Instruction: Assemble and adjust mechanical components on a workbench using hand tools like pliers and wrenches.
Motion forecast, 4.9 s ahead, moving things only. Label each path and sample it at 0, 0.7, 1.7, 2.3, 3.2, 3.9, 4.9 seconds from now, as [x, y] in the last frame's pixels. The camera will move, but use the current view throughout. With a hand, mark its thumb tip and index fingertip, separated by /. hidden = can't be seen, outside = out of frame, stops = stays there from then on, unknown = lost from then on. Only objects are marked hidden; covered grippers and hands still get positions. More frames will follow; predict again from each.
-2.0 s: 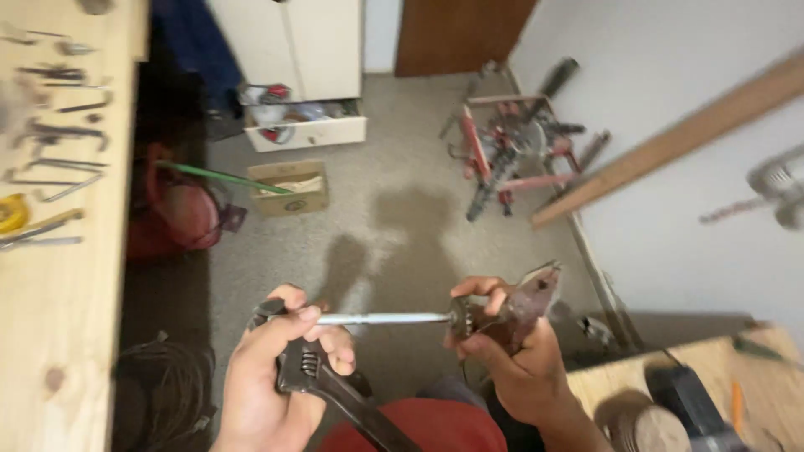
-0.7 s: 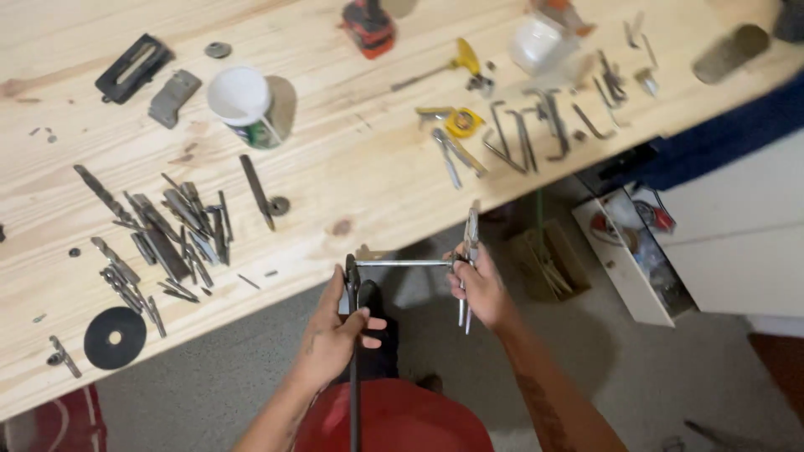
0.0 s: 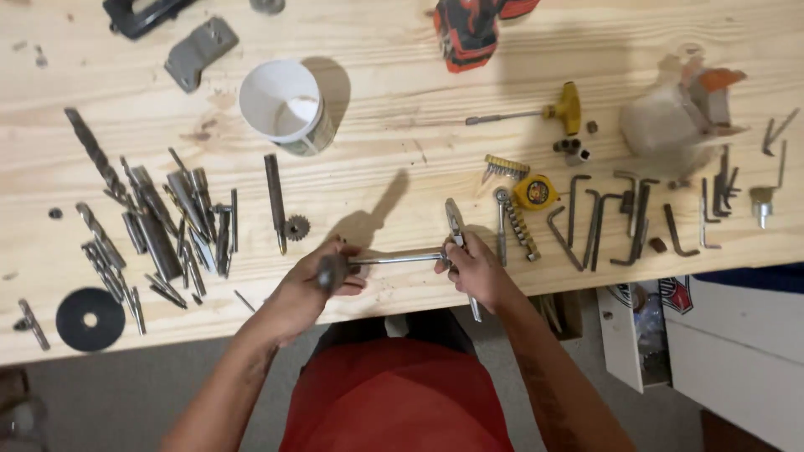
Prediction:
black adjustable wrench: [332, 270] [315, 312] [305, 331] [363, 281] [466, 201] [396, 195] [379, 163]
metal pliers: [462, 254] [464, 251] [461, 250] [600, 292] [620, 389] [730, 334] hidden
steel shaft with bevel gear: [394, 259] [393, 257] [392, 258] [503, 290] [553, 350] [612, 280] [626, 398]
left hand: [339, 279]/[363, 258] [344, 259]/[353, 257] [343, 274]/[351, 264] [424, 264]/[416, 268] [498, 242]/[485, 242] [413, 227]/[411, 227] [720, 435]/[740, 376]
right hand: [447, 243]/[446, 254] [447, 247]/[448, 251] [444, 250]/[448, 252] [558, 304]/[568, 299] [601, 375]/[599, 375] [722, 337]/[686, 327] unknown

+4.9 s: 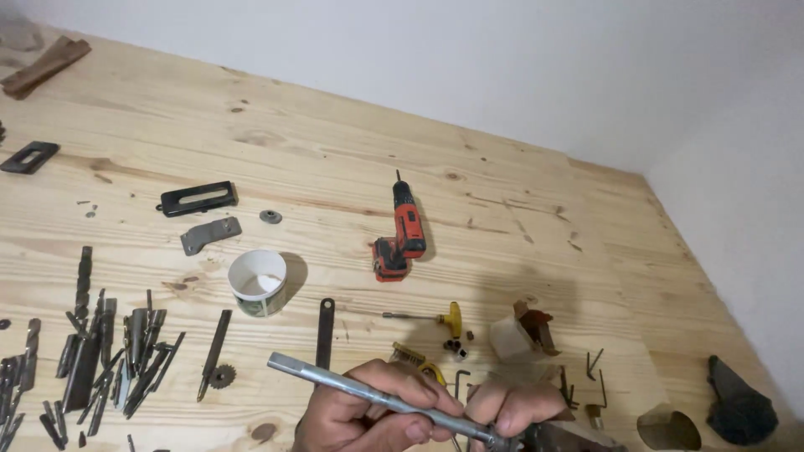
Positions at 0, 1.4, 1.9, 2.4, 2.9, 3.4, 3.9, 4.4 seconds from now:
metal pliers: [559, 439] [494, 410] [502, 399] [490, 388] [463, 368] [449, 343] [451, 340] [446, 347]
steel shaft with bevel gear: [389, 402] [347, 357] [340, 361] [332, 360] [319, 345] [312, 335] [301, 342] [294, 344]
left hand: [424, 427]/[429, 397] [369, 375]/[378, 358] [372, 379]/[373, 363] [366, 376]/[367, 358] [355, 360]/[355, 346] [352, 346]/[350, 334] [336, 351]/[335, 333] [331, 356]/[327, 340]
right hand: [563, 438]/[504, 431] [486, 407]/[446, 394] [480, 402]/[454, 399] [447, 430]/[437, 404] [468, 394]/[419, 358] [429, 373]/[406, 340] [436, 360]/[409, 361] [441, 364]/[403, 339]

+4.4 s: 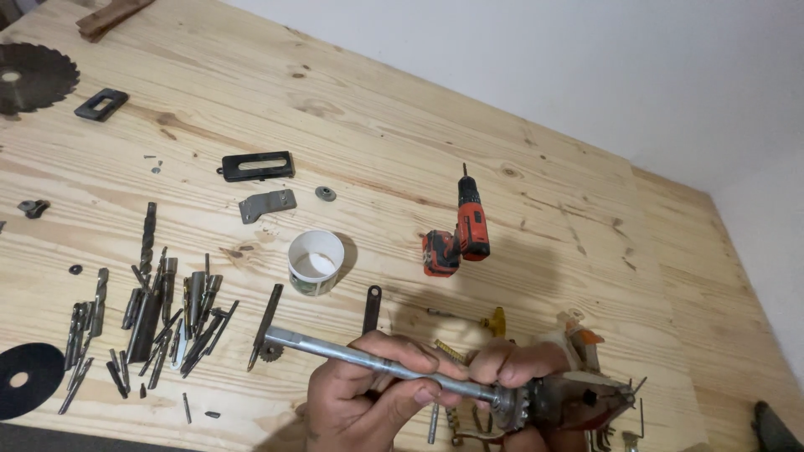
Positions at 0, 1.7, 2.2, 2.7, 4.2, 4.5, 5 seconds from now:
metal pliers: [565, 402] [473, 389] [426, 376] [386, 384] [353, 414] [413, 432] [408, 393]
steel shaft with bevel gear: [392, 368] [400, 432] [360, 447] [213, 424] [50, 411] [116, 449] outside
right hand: [561, 422]/[509, 379] [452, 422]/[408, 383] [405, 420]/[361, 396] [344, 439]/[333, 384] [313, 425]/[322, 392] [393, 438]/[425, 412] [401, 399]/[411, 371]

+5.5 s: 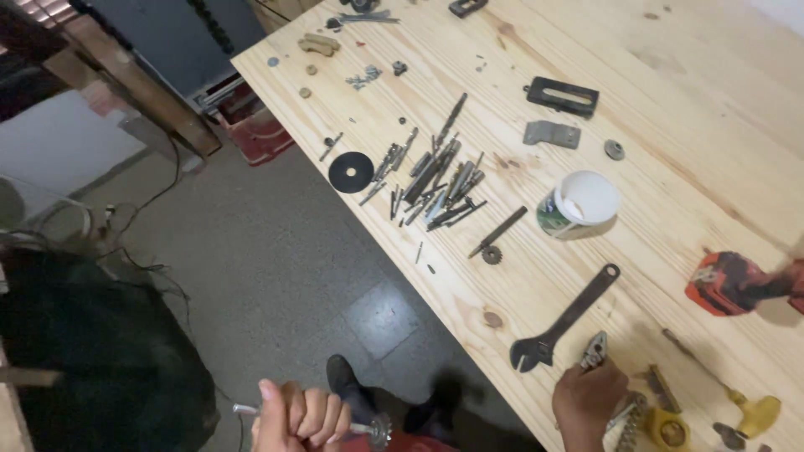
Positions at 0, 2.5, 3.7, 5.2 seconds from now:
steel shaft with bevel gear: [314, 421] [118, 320] outside outside
left hand: [265, 377]/[290, 432] [137, 318]/[148, 310] outside outside
right hand: [581, 374]/[598, 375] [185, 247]/[194, 247] outside outside

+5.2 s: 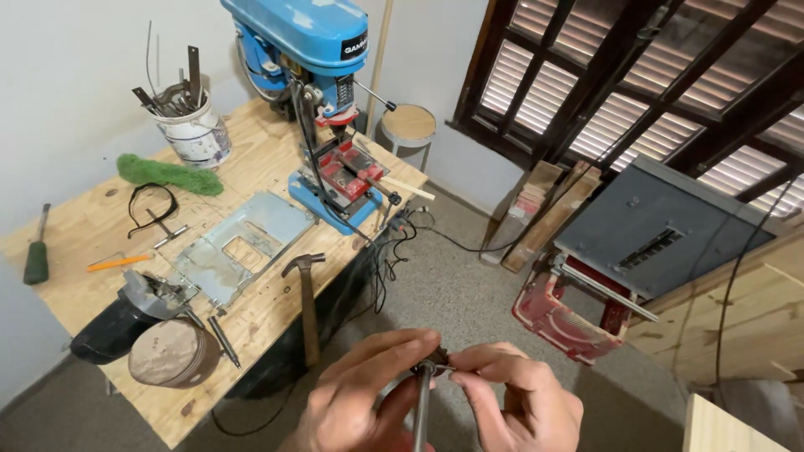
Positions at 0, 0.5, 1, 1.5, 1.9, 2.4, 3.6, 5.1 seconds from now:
steel shaft with bevel gear: [422, 408] [446, 407] [447, 406] [456, 390] [444, 371] [457, 376] [476, 398] [234, 345]
small thin metal pin: [446, 368] [468, 363] [474, 365] [478, 346] [477, 337] [488, 333] hidden hidden
left hand: [419, 374]/[424, 343] [441, 368]/[447, 344] [450, 372]/[453, 352] [472, 428]/[463, 356] [478, 415]/[460, 343] [491, 401]/[476, 338] [459, 391]/[455, 353] [231, 347]/[250, 356]
right hand: [453, 366]/[477, 376] [479, 358]/[475, 370] [478, 362]/[481, 353] [498, 347]/[488, 345] [496, 341]/[487, 337] [517, 345]/[495, 335] [536, 385]/[527, 368] [277, 321]/[265, 320]

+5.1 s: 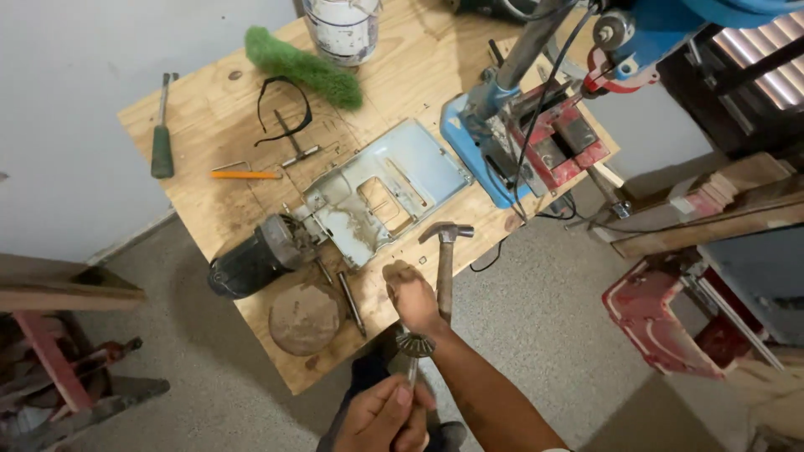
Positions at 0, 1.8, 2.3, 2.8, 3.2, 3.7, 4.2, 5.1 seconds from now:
steel shaft with bevel gear: [412, 383] outside outside outside outside outside outside outside
right hand: [403, 287]/[391, 284] outside outside outside outside outside outside outside

